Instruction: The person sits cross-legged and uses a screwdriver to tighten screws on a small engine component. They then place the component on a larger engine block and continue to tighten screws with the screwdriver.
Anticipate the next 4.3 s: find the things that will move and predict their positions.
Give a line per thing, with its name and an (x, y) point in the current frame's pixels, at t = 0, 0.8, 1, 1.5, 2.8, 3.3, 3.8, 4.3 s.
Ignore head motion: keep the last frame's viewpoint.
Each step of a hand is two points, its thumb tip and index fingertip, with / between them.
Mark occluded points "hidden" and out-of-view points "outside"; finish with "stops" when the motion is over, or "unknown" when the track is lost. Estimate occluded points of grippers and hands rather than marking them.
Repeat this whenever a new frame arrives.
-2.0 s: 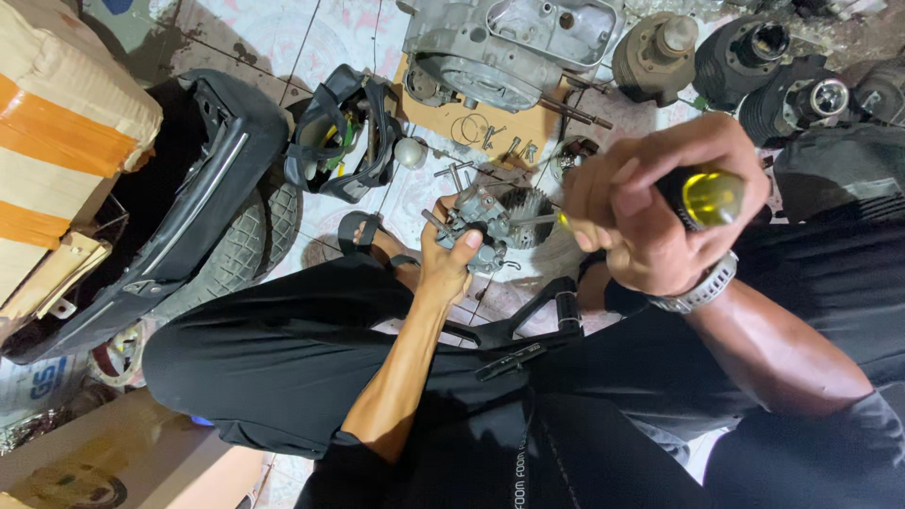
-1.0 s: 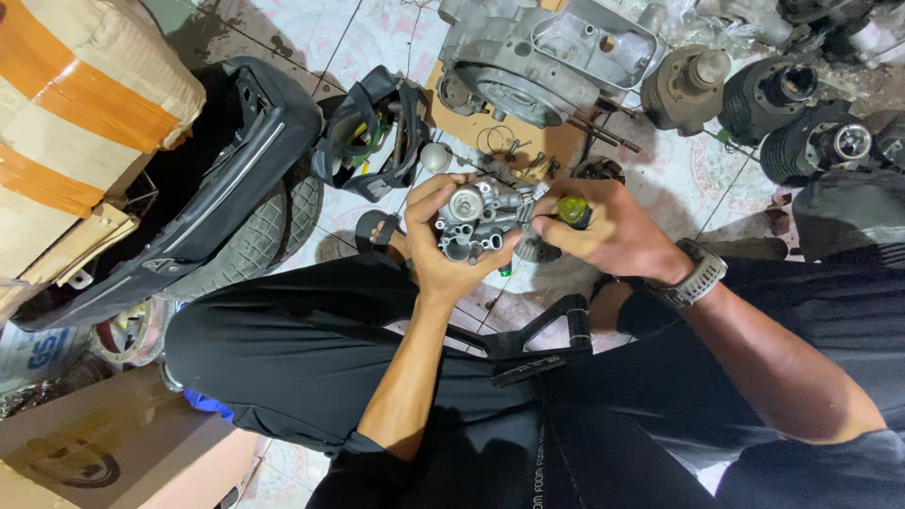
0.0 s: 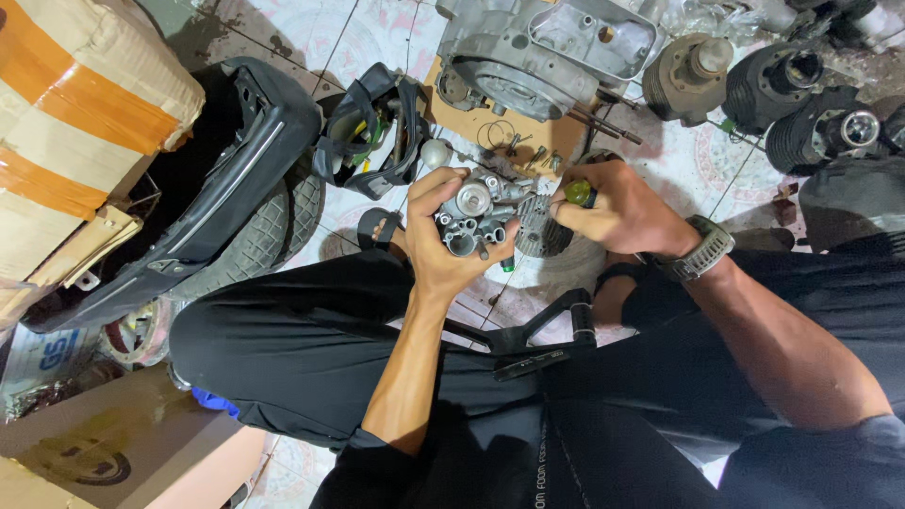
grey metal carburetor: (477, 213) (412, 186) (394, 181) (413, 178) (430, 175) (447, 191) (453, 185) (468, 191)
yellow and black screwdriver: (577, 194) (637, 140) (599, 137) (552, 175) (547, 188) stops
left hand: (514, 221)/(453, 184) (450, 192)/(373, 163) (430, 184)/(355, 160) (455, 191)/(382, 154) (368, 181)/(405, 151) (409, 177)/(429, 167) (409, 169)/(428, 157) (429, 174)/(431, 177)
right hand: (562, 208)/(560, 210) (617, 144)/(614, 116) (580, 155)/(592, 113) (545, 190)/(546, 163) (569, 154)/(566, 156) (548, 167)/(556, 164) (541, 160)/(547, 163) (546, 159)/(541, 145)

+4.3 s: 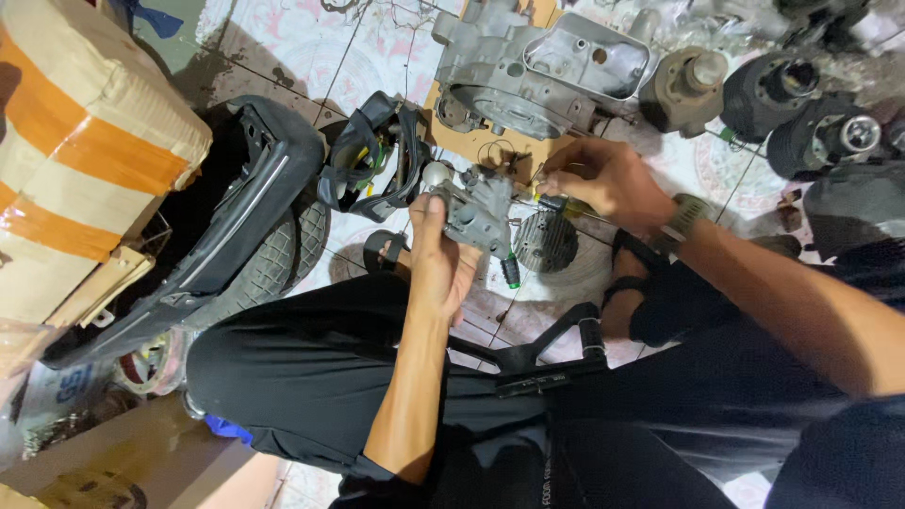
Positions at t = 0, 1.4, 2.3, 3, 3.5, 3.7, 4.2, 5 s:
grey metal carburetor: (474, 215) (464, 229) (452, 236) (451, 242) stops
left hand: (434, 201)/(437, 203) (417, 213)/(429, 218) (432, 234)/(419, 235) (456, 247)/(428, 254) stops
right hand: (549, 181)/(543, 167) (505, 250)/(498, 249) (503, 250)/(504, 243) (505, 247)/(501, 239) (505, 246)/(499, 244) (505, 243)/(497, 249) (503, 254)/(496, 248) (504, 250)/(498, 263)

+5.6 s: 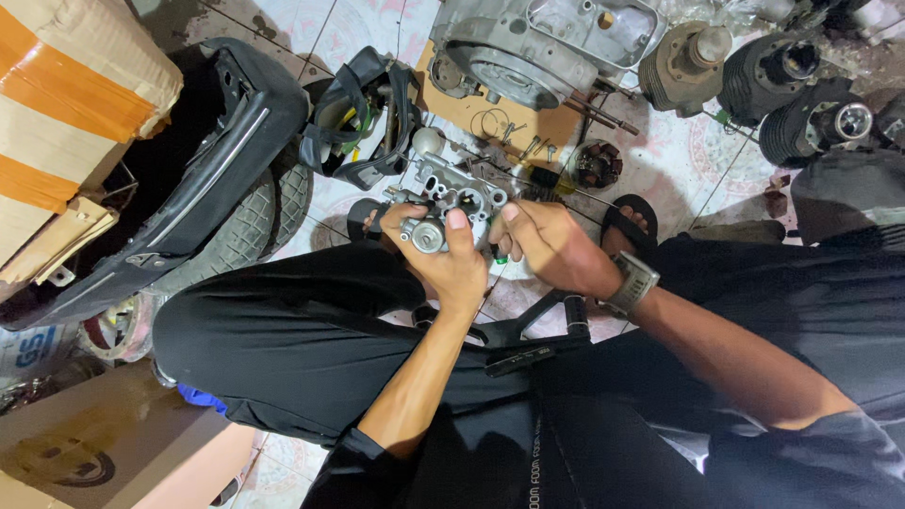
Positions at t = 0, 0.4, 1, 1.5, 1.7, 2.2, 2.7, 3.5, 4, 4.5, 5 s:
grey metal carburetor: (450, 205) (422, 187) (437, 184) (438, 183) (446, 184) (451, 184) (456, 187) (433, 184) (453, 188) (471, 196) (474, 197)
yellow and black screwdriver: (544, 177) (544, 177) (544, 177) (543, 168) (549, 142) (597, 243) (599, 255) (565, 218) (496, 226) (491, 226) (507, 231)
left hand: (455, 213)/(421, 220) (389, 180)/(387, 187) (391, 176)/(411, 170) (382, 162)/(437, 157) (389, 160)/(437, 159) (409, 159)/(425, 159) (418, 156)/(434, 156) (389, 179)/(377, 203) (411, 175)/(424, 180) (434, 176)/(453, 175) (438, 177)/(454, 173)
right hand: (508, 208)/(500, 246) (574, 153)/(574, 154) (560, 186)/(562, 179) (552, 184)/(567, 158) (549, 176)/(568, 131) (575, 239)/(579, 176) (571, 244)/(573, 199) (563, 222)/(656, 141) (547, 240)/(643, 208) (568, 231)/(635, 207) (552, 264)/(626, 232)

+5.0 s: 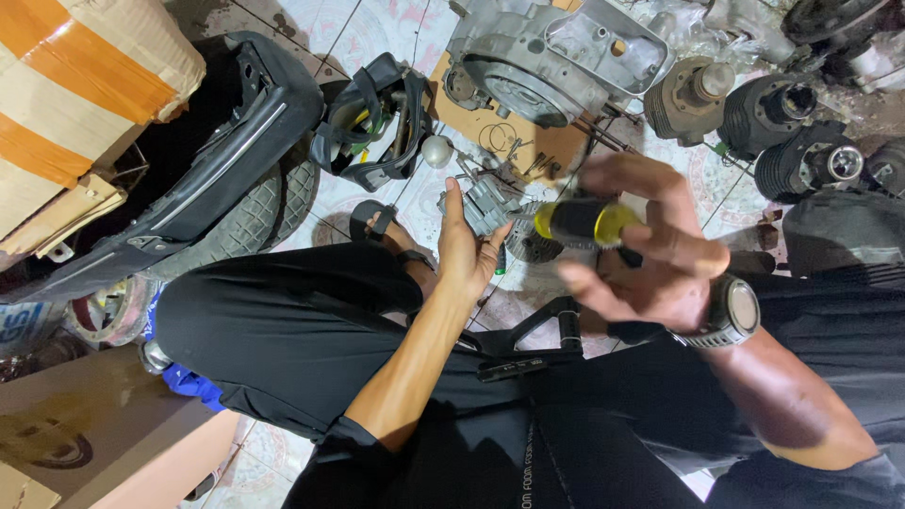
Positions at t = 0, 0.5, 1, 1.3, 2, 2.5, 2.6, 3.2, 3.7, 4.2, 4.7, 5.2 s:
right hand: (566, 272)/(643, 243) (558, 262)/(642, 240) (590, 256)/(654, 220) (588, 259)/(662, 216) (596, 254)/(644, 233) (570, 260)/(637, 237) (554, 268)/(647, 238) (558, 257)/(641, 236) (567, 262)/(648, 237) (565, 258)/(643, 232) (570, 262)/(644, 237) (555, 258)/(653, 231)

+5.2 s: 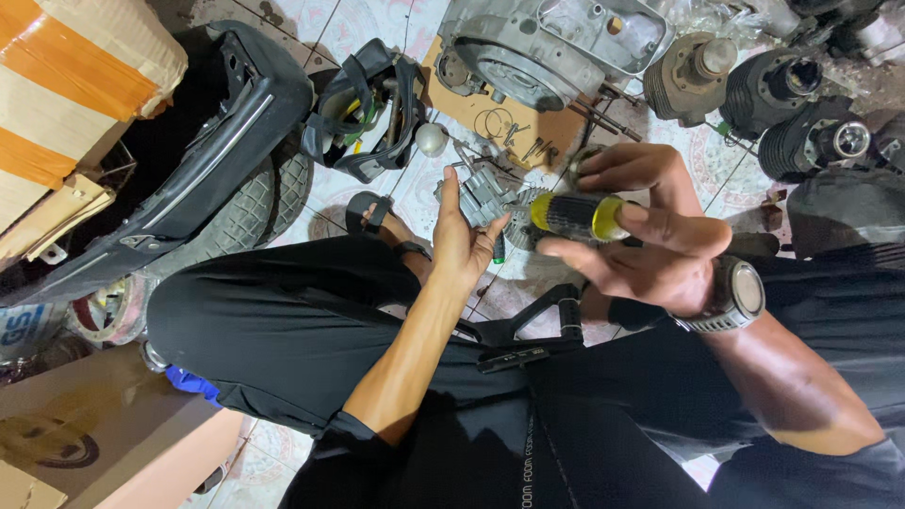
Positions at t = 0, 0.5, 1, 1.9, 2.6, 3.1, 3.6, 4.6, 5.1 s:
grey metal carburetor: (479, 195) (478, 195) (478, 196) (464, 181) (471, 189) (472, 189) (440, 168) (430, 175) (433, 177)
yellow and black screwdriver: (563, 213) (559, 210) (555, 208) (565, 214) (553, 228) (554, 229) (569, 198) (474, 213) (470, 213)
left hand: (450, 171)/(473, 172) (449, 171)/(473, 172) (448, 170)/(469, 170) (483, 207)/(449, 179) (499, 212)/(461, 190) (496, 210)/(459, 192) (461, 194)/(425, 172) (387, 159)/(394, 139) (386, 157)/(406, 140)
right hand: (546, 250)/(645, 220) (563, 243)/(632, 211) (564, 246)/(622, 212) (532, 216)/(525, 215) (520, 218)/(520, 218) (524, 216)/(524, 218) (535, 177)/(535, 182) (473, 228)/(477, 213) (468, 233)/(470, 207)

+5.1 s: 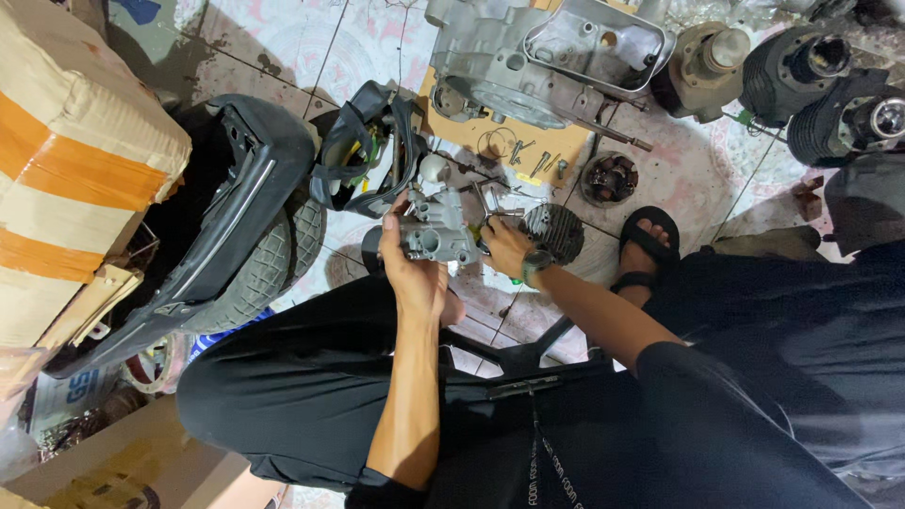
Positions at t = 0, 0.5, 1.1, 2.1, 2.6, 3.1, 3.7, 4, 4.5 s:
grey metal carburetor: (437, 229) (434, 224) (442, 220) (446, 226) (498, 266) (473, 232) (419, 219) (421, 217) (442, 218)
left hand: (388, 217)/(407, 195) (398, 213)/(408, 185) (458, 226)/(421, 194) (459, 258)/(420, 207) (507, 295)/(482, 225) (484, 263)/(439, 209) (442, 242)/(388, 198) (443, 239)/(390, 193) (465, 245)/(418, 191)
right hand: (484, 258)/(484, 232) (513, 227)/(521, 229) (536, 241)/(543, 239) (599, 170)/(589, 154) (550, 278)/(523, 226) (566, 226)/(562, 179) (548, 162)/(557, 159) (539, 166)/(553, 160) (515, 158)/(523, 151)

